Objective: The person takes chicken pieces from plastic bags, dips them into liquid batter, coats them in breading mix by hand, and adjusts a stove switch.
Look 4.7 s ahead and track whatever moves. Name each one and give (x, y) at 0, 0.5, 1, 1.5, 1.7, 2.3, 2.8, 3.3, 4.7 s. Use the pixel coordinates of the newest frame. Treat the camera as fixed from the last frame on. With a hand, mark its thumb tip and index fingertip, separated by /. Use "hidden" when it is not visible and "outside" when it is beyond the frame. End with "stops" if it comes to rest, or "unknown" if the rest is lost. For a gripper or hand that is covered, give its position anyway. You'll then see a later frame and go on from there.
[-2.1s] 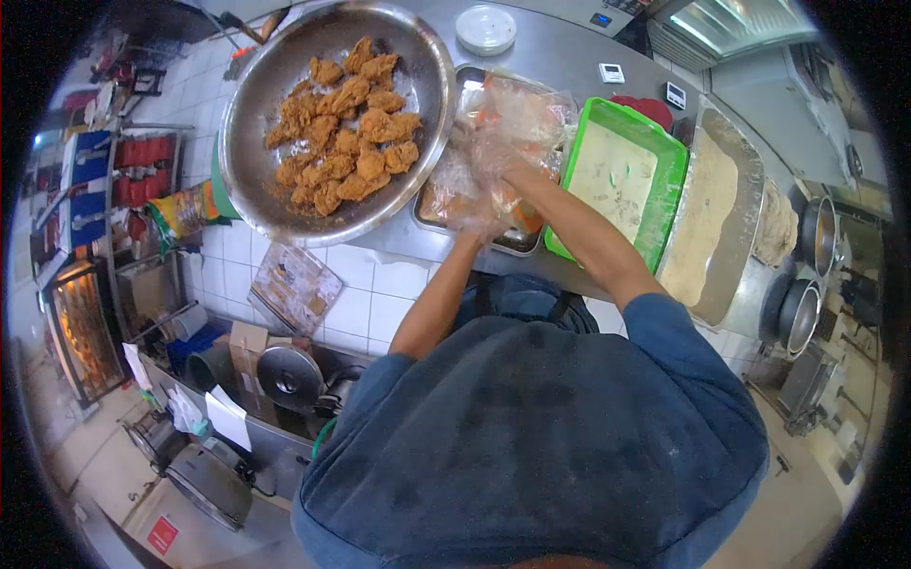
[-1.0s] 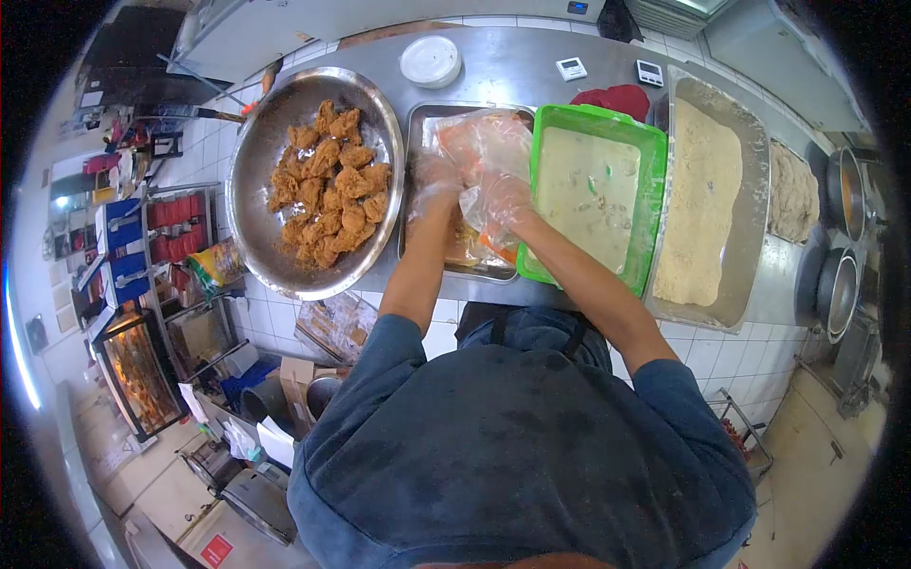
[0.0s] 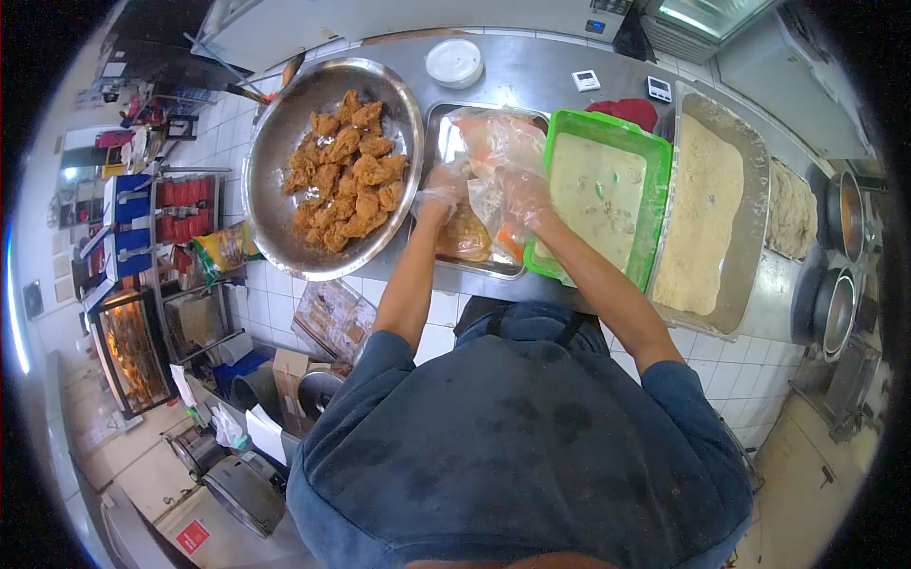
clear chicken bag with orange stripe: (463, 225) (447, 188) (432, 228) (401, 218) (425, 200) (489, 190) (493, 194) (505, 182) (493, 163)
crumpled clear bag with orange print: (501, 216) (493, 225) (486, 228) (471, 231) (486, 242) stops
heap of raw marinated chicken: (463, 233) (464, 202) (449, 239) (417, 227) (439, 211) (493, 200) (494, 200) (513, 182) (499, 167)
left hand: (469, 170)/(462, 167) (425, 196)/(430, 190) (380, 218)/(391, 213) (350, 205)/(354, 197) (382, 181)/(390, 175) (478, 176)/(472, 162) (477, 179)/(457, 164) (487, 202)/(485, 188) (456, 156)/(451, 149)
right hand: (505, 182)/(504, 177) (483, 162)/(472, 161) (501, 159)/(509, 142) (470, 191)/(473, 180) (512, 189)/(501, 182) (500, 175)/(495, 136) (508, 166)/(503, 155) (613, 97)/(614, 91) (605, 70)/(602, 56)

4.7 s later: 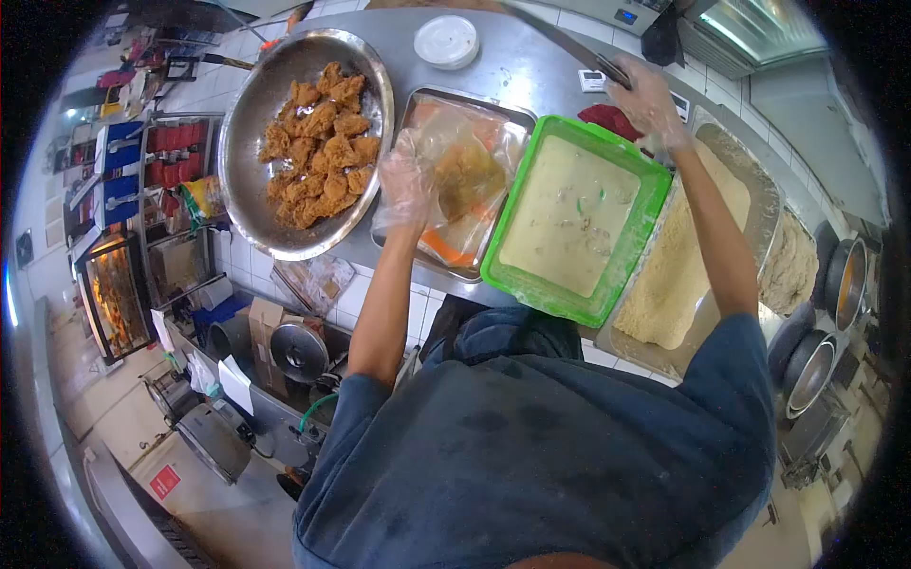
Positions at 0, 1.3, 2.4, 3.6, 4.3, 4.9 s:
clear chicken bag with orange stripe: (458, 171) (476, 176) (454, 193) (510, 189) (597, 236) (608, 252)
kitchen knife with dark handle: (576, 48) (495, 255) hidden hidden hidden hidden
heap of raw marinated chicken: (464, 176) (489, 183) (465, 197) (508, 191) (592, 234) (595, 237)
left hand: (418, 160)/(414, 151) (472, 199)/(470, 183) (402, 223)/(422, 217) (444, 62)/(464, 100) (603, 121)/(604, 144) (613, 147)/(619, 161)
right hand: (609, 83)/(611, 65) (512, 280)/(505, 259) (473, 238)/(461, 218) (533, 270)/(547, 201) (583, 304)/(568, 292) (592, 345)/(584, 339)

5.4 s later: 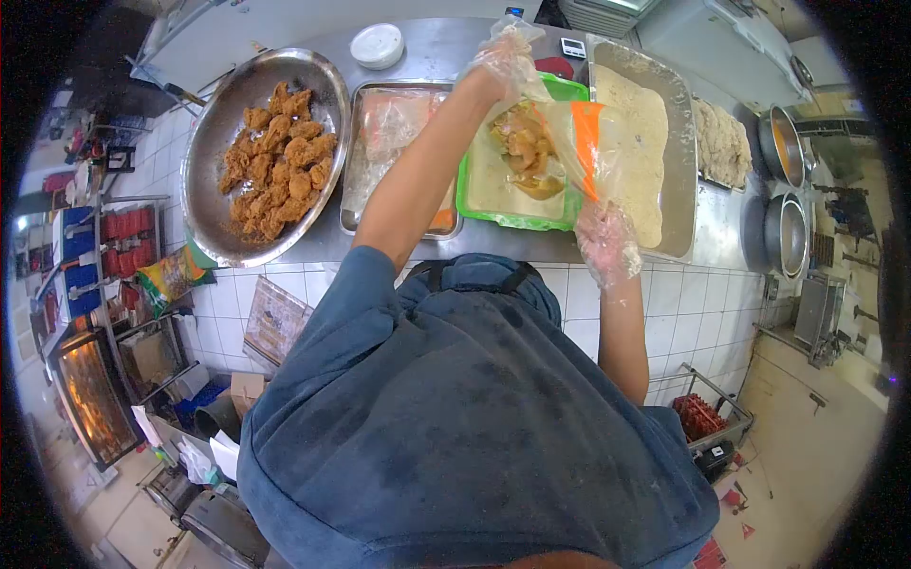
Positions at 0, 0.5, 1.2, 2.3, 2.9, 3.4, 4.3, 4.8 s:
clear chicken bag with orange stripe: (578, 145) (419, 153) (420, 164) stops
heap of raw marinated chicken: (527, 148) (527, 144) (527, 144) (536, 153) (534, 167) (547, 163) (572, 167) (554, 176)
left hand: (521, 34)/(532, 44) (405, 112)/(399, 96) (412, 149)/(406, 148) (539, 145)/(513, 120) (536, 151)/(508, 143) (545, 142)/(513, 124) (555, 149)/(562, 129) (542, 152)/(532, 136)
right hand: (610, 199)/(600, 195) (436, 175)/(447, 155) (628, 204)/(668, 192) (695, 209)/(705, 201) (697, 221)/(708, 212) (705, 226)/(713, 218) stops

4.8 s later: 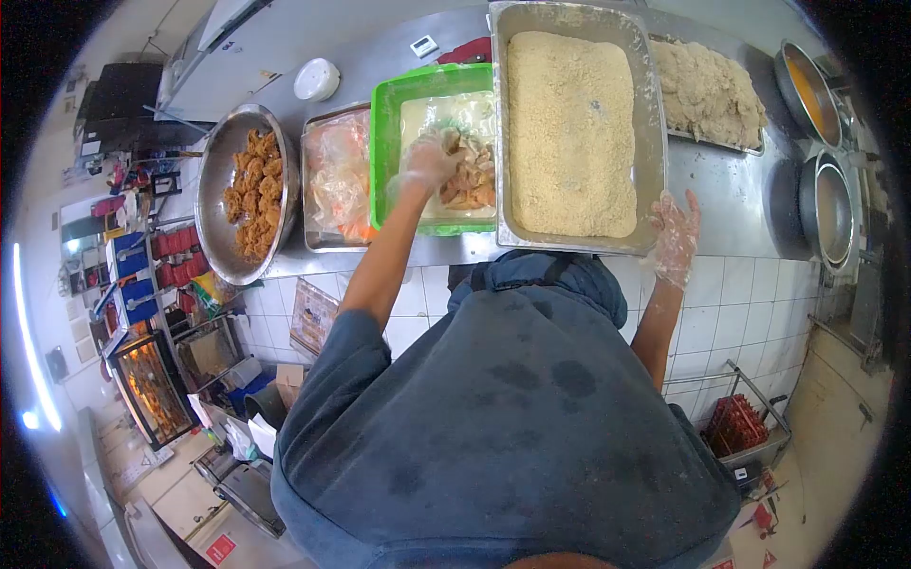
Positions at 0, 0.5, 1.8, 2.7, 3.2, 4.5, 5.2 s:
single raw chicken piece: hidden (417, 134) (437, 126) (421, 129) (433, 129) (421, 86) (395, 104)
left hand: (454, 150)/(444, 135) (424, 126)/(414, 134) (445, 130)/(442, 120) (427, 122)/(418, 120) (435, 131)/(427, 119) (437, 77)/(430, 69) (412, 90)/(399, 81)
right hand: (665, 201)/(688, 192) (665, 203)/(686, 193) (671, 206)/(690, 198) (665, 202)/(682, 196) (674, 203)/(692, 199) (547, 170)/(540, 159) (527, 108)/(529, 109)

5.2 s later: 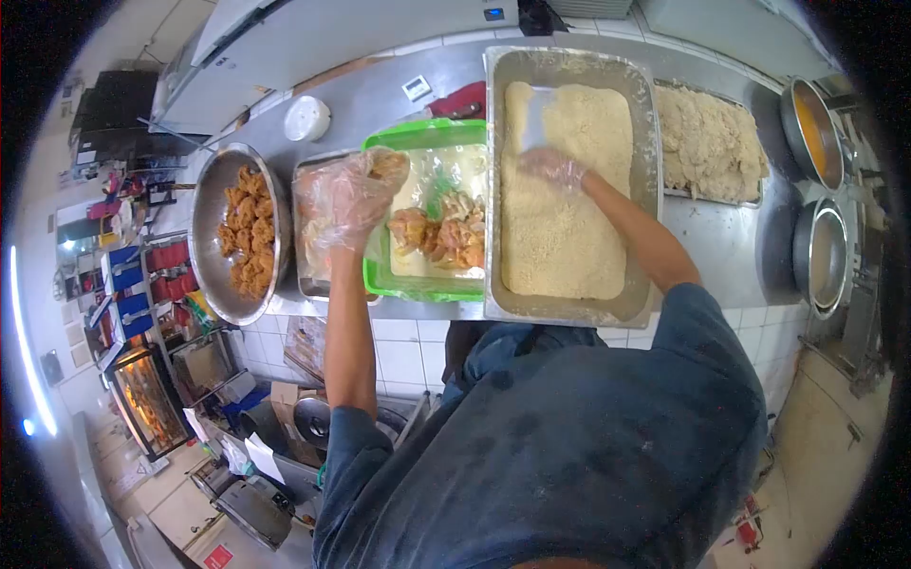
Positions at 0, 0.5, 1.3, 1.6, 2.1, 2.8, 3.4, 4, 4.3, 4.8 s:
single raw chicken piece: (384, 165) (399, 157) (483, 109) (571, 159) (580, 172) (580, 172) (580, 172) (580, 172) (580, 172) hidden
left hand: (400, 171)/(387, 159) (411, 168)/(403, 158) (510, 129)/(504, 109) (584, 204)/(590, 180) (440, 239)/(393, 187) (434, 252)/(372, 231) (434, 251)/(395, 231) (436, 251)/(409, 234) (434, 249)/(412, 233) (430, 246)/(411, 231)
right hand: (520, 169)/(523, 167) (538, 249)/(523, 226) (595, 189)/(614, 165) (626, 234)/(653, 209) (525, 164)/(530, 149) (536, 235)/(522, 242) (573, 262)/(581, 245) (524, 231)/(508, 245) (599, 195)/(584, 204) (563, 143)/(577, 124)

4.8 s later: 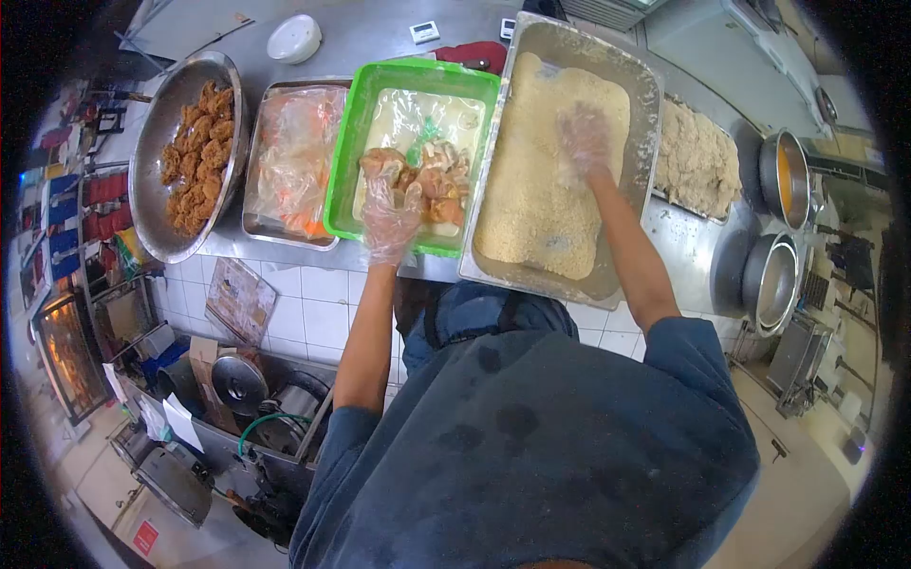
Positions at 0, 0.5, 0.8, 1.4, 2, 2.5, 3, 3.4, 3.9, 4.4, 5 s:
single raw chicken piece: hidden hidden hidden hidden hidden (570, 177) (586, 182) (596, 178) (718, 182) (735, 145) hidden
left hand: (417, 187)/(400, 166) (415, 182)/(398, 164) (413, 180)/(397, 164) (412, 182)/(395, 167) (416, 182)/(401, 168) (414, 189)/(403, 176) (416, 191)/(407, 176) (424, 195)/(412, 180) (460, 193)/(440, 182) (479, 177)/(460, 159) (465, 190)/(446, 190)
right hand: (564, 120)/(580, 107) (574, 124)/(593, 106) (558, 128)/(574, 110) (550, 164)/(575, 143) (556, 129)/(575, 113) (562, 196)/(570, 172) (586, 190)/(596, 173) (602, 188)/(610, 170) (739, 202)/(732, 176) (737, 153)/(735, 134) (728, 161)/(732, 147)

